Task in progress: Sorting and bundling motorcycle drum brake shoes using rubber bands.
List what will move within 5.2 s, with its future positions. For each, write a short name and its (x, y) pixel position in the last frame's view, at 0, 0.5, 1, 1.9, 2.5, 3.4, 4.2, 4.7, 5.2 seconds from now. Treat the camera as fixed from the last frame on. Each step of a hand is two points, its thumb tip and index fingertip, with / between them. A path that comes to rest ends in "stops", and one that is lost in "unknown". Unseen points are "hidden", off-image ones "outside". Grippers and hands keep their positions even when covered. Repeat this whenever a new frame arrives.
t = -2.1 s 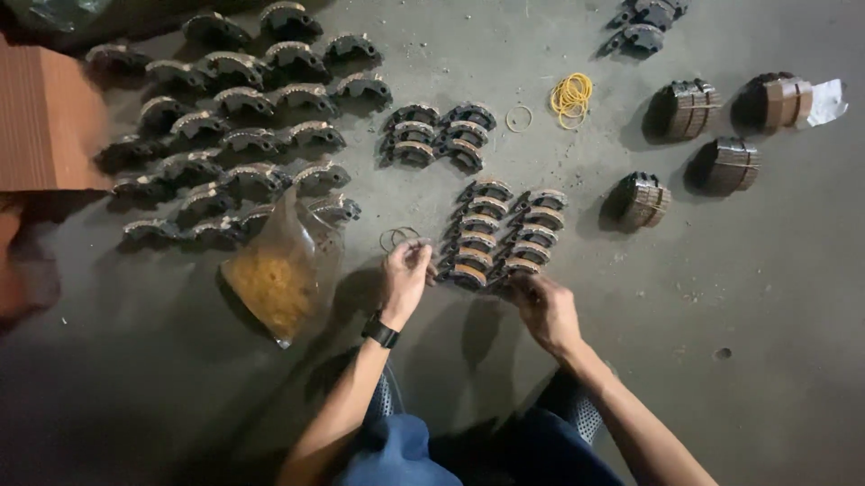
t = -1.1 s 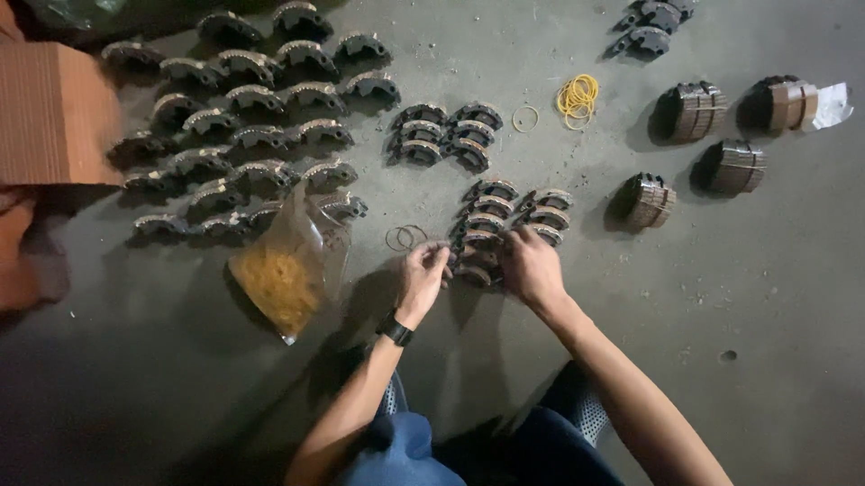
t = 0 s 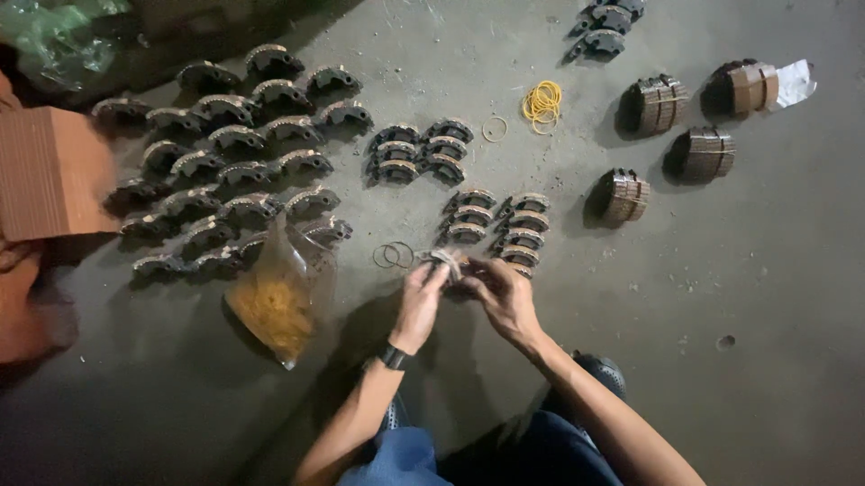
curved brake shoe with tan lining: (527, 220) (527, 220) (525, 221) (426, 274) (425, 271) (399, 267) (422, 272) stops
curved brake shoe with tan lining: (470, 215) (470, 215) (470, 215) (463, 216) (449, 256) (441, 266) (435, 270) stops
curved brake shoe with orange lining: (445, 263) (464, 249) stops
left hand: (443, 266)/(457, 261) (440, 279)/(439, 264) (441, 273)/(447, 266) (421, 273)/(431, 274) (415, 269)/(427, 268) (414, 273)/(421, 270) (437, 261)/(444, 254) (438, 269)/(443, 264) (441, 271)/(446, 268)
right hand: (472, 278)/(475, 265) (468, 266)/(477, 242) (541, 225)/(541, 216) (479, 229)/(492, 210) (466, 267)/(451, 248) (449, 290)/(445, 264) (481, 274)/(475, 253) (542, 270)/(545, 265) (505, 297)/(516, 291)

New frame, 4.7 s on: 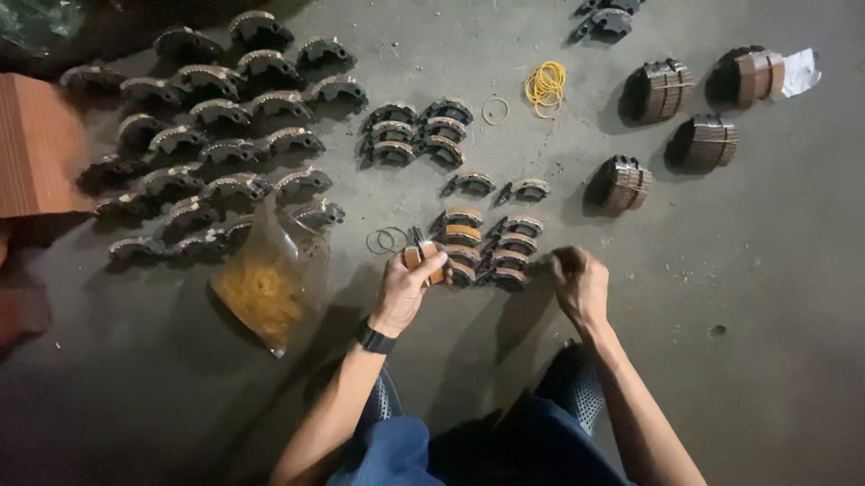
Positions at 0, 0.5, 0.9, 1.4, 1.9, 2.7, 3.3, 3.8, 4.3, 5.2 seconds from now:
curved brake shoe with tan lining: (414, 261) (416, 262) (406, 276) (376, 285) (393, 280) (401, 282) (397, 283) (392, 281) (399, 278) (402, 206)
curved brake shoe with tan lining: (431, 261) (433, 261) (425, 271) (396, 279) (411, 270) (418, 275) (414, 282) (408, 283) (414, 275) (408, 198)
curved brake shoe with orange lining: (461, 235) (461, 235) (461, 235) (461, 235) (461, 235) (461, 235) (461, 235) (461, 235) (464, 230) (430, 228)
curved brake shoe with tan lining: (507, 277) (502, 273) (443, 257) (417, 261) (430, 267) (433, 274) (467, 293) (494, 280) (499, 283) (510, 290)
left hand: (439, 257)/(444, 252) (443, 259)/(448, 256) (431, 261)/(439, 255) (395, 269)/(407, 262) (424, 279)/(430, 268) (436, 286)/(436, 269) (426, 277)/(428, 275) (417, 270)/(423, 274) (423, 274)/(421, 277) (425, 218)/(439, 221)
right hand: (548, 259)/(551, 254) (509, 287)/(520, 280) (464, 274)/(468, 265) (446, 275)/(436, 262) (439, 294)/(437, 268) (435, 301)/(438, 283) (476, 306)/(474, 285) (500, 280)/(498, 261) (474, 248)/(478, 227) (469, 228)/(471, 214)

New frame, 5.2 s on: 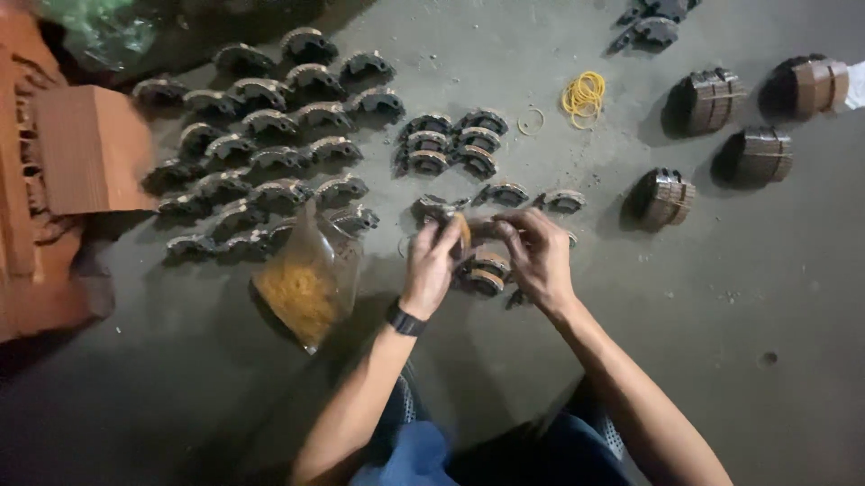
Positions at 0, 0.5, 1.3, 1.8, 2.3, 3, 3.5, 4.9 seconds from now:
curved brake shoe with orange lining: (458, 235) (431, 247) (451, 261) (435, 259) (445, 225) (444, 263) (443, 270) (397, 270)
curved brake shoe with orange lining: (491, 263) (510, 244) (495, 257) (533, 209) (464, 215) (459, 259) (459, 263) (412, 261)
left hand: (454, 224)/(468, 228) (421, 248)/(439, 221) (436, 259)/(457, 236) (435, 237)/(445, 240) (454, 201)/(471, 192) (449, 242)/(467, 235) (450, 248)/(465, 244) (393, 245)/(409, 238)
right hand: (497, 235)/(499, 222) (508, 250)/(516, 238) (517, 241)/(498, 242) (547, 208)/(544, 199) (530, 191)/(519, 170) (559, 205)/(553, 194) (531, 225)/(523, 215) (528, 205)/(527, 189)

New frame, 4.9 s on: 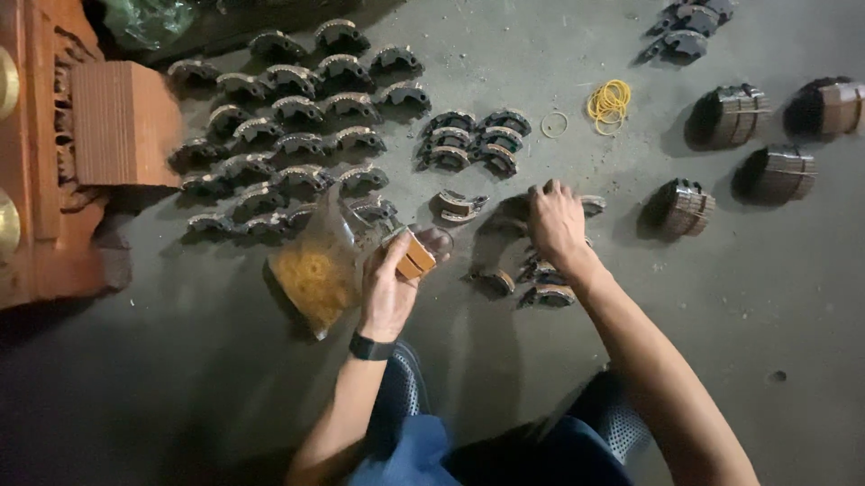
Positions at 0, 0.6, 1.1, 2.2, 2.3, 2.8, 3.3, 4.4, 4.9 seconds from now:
curved brake shoe with tan lining: (454, 212) (466, 217) (444, 231) (484, 239) stops
curved brake shoe with tan lining: (461, 203) (461, 203) (461, 203) (452, 219) (450, 217) (474, 220) (444, 257) (463, 206) (463, 206)
curved brake shoe with orange lining: (407, 261) (387, 251) (403, 262) (391, 264) (388, 263) (435, 271) (403, 246) (410, 238) (402, 266)
curved brake shoe with orange lining: (420, 254) (402, 245) (418, 254) (407, 258) (404, 258) (446, 269) (420, 237) (431, 236) (422, 267)
curved brake shoe with orange lining: (495, 282) (495, 282) (495, 282) (495, 282) (495, 282) (495, 282) (495, 282) (495, 282) (479, 259)
left hand: (403, 236)/(419, 231) (418, 247)/(417, 242) (436, 247)/(423, 229) (398, 243)/(408, 242) (402, 246)/(409, 243) (457, 263)/(449, 236) (440, 239)/(427, 242) (429, 225)/(434, 228) (435, 254)/(436, 253)
right hand: (537, 208)/(538, 191) (481, 213)/(464, 209) (465, 229)/(451, 238) (454, 239)/(461, 210) (450, 245)/(445, 208) (490, 225)/(473, 208) (458, 270)/(449, 238) (500, 217)/(492, 203) (485, 273)/(497, 256)

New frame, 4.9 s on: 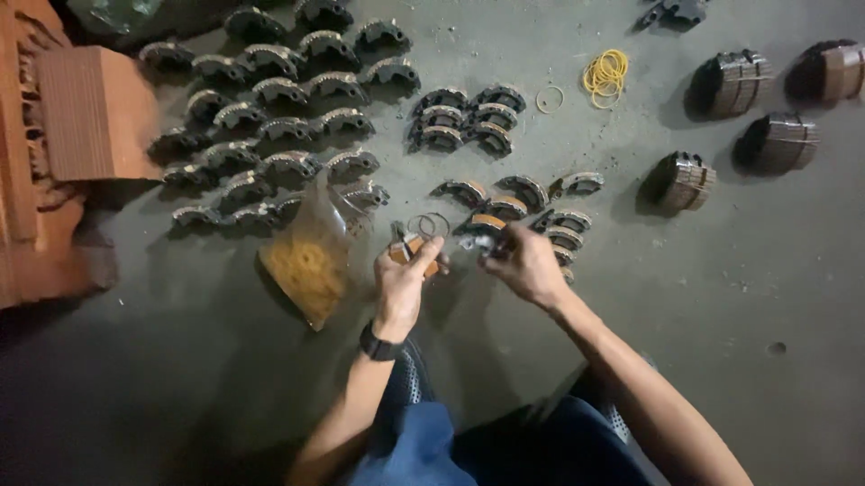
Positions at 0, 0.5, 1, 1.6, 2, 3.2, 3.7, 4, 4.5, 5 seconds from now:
curved brake shoe with orange lining: (403, 257) (414, 247) (425, 245) (412, 250) (407, 247) (395, 252) (426, 262) (431, 260) (455, 263) (457, 266)
curved brake shoe with orange lining: (423, 257) (439, 245) (445, 239) (432, 245) (426, 236) (410, 244) (442, 259) (447, 257) (471, 264) (473, 268)
curved brake shoe with tan lining: (543, 278) (543, 278) (543, 278) (534, 257) (473, 232) (512, 250) (504, 250) stops
curved brake shoe with orange lining: (481, 246) (477, 224) (478, 233) (463, 239) (466, 238) (499, 253) (495, 266) (492, 273) stops
curved brake shoe with orange lining: (560, 255) (560, 255) (560, 255) (560, 255) (560, 255) (560, 255) (560, 255) (560, 255) (551, 253) (540, 254)
left hand: (436, 242)/(437, 242) (443, 230)/(445, 221) (460, 232)/(458, 217) (450, 239)/(446, 226) (459, 235)/(449, 220) (436, 242)/(414, 217) (460, 255)/(460, 254) (464, 256)/(461, 257) (476, 257)/(481, 249) (485, 260)/(489, 254)
right hand: (488, 260)/(500, 242) (502, 222)/(484, 213) (545, 237)/(547, 225) (539, 270)/(535, 246) (496, 240)/(480, 218) (496, 264)/(505, 244) (500, 269)/(500, 242) (527, 293)/(523, 276) (564, 276)/(576, 249) (545, 270)/(554, 269)

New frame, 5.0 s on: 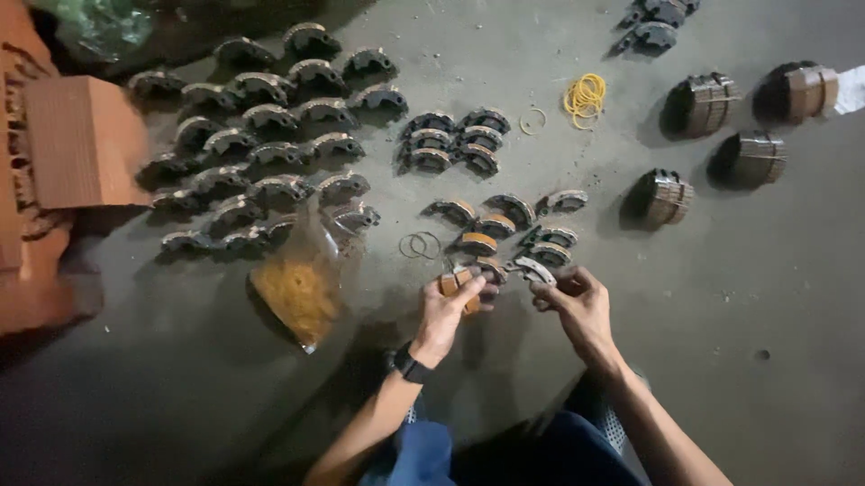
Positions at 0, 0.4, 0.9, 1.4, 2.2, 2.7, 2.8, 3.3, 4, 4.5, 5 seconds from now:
curved brake shoe with orange lining: (451, 288) (407, 275) (404, 278) (432, 282) (451, 289) (458, 290) (459, 288) (473, 273) (401, 278) (393, 287) (401, 291)
curved brake shoe with orange lining: (468, 289) (428, 271) (426, 275) (450, 276) (467, 284) (473, 285) (474, 282) (492, 264) (427, 274) (424, 284) (432, 290)
curved brake shoe with orange lining: (534, 271) (481, 267) (483, 273) (500, 281) (525, 270) (536, 258) (536, 258) hidden hidden hidden hidden
curved brake shoe with orange lining: (549, 252) (549, 252) (549, 252) (549, 252) (549, 252) (559, 255) (568, 262) (516, 258) (452, 263) (458, 260) (468, 262)
left hand: (480, 281)/(484, 274) (441, 261)/(438, 260) (435, 270)/(436, 267) (472, 282)/(468, 263) (482, 293)/(478, 287) (491, 294)/(491, 290) (491, 292)/(490, 293) (507, 273)/(508, 264) (430, 252)/(451, 240) (433, 266)/(448, 255) (448, 281)/(452, 260)
right hand: (539, 287)/(549, 285) (526, 257)/(488, 253) (519, 268)/(490, 261) (512, 306)/(511, 276) (536, 294)/(533, 276) (557, 273)/(569, 254) (560, 268)/(578, 258) (526, 275)/(541, 249) (479, 262)/(464, 242) (484, 248)/(460, 238) (491, 248)/(461, 236)

